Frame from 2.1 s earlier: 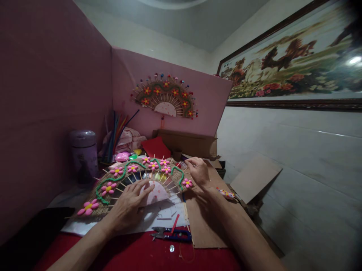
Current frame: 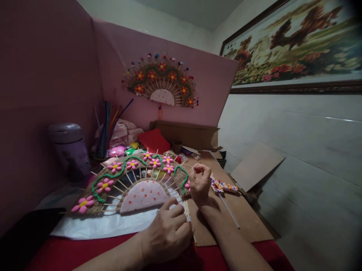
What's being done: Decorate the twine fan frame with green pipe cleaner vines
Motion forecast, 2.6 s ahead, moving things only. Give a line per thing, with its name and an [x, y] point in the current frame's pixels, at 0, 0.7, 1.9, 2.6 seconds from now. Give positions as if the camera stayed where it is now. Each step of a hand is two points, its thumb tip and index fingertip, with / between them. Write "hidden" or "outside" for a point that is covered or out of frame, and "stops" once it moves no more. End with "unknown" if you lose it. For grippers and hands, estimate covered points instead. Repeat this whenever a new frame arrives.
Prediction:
small red yarn ball: [178, 160] [178, 159] [185, 144] [190, 174]
left hand: [191, 226]/[186, 236] [184, 222]/[192, 225] [172, 213]/[179, 217] [174, 192]/[175, 199]
right hand: [193, 171]/[196, 168] [182, 156]/[180, 156] [183, 149]/[183, 144] [185, 176]/[190, 172]

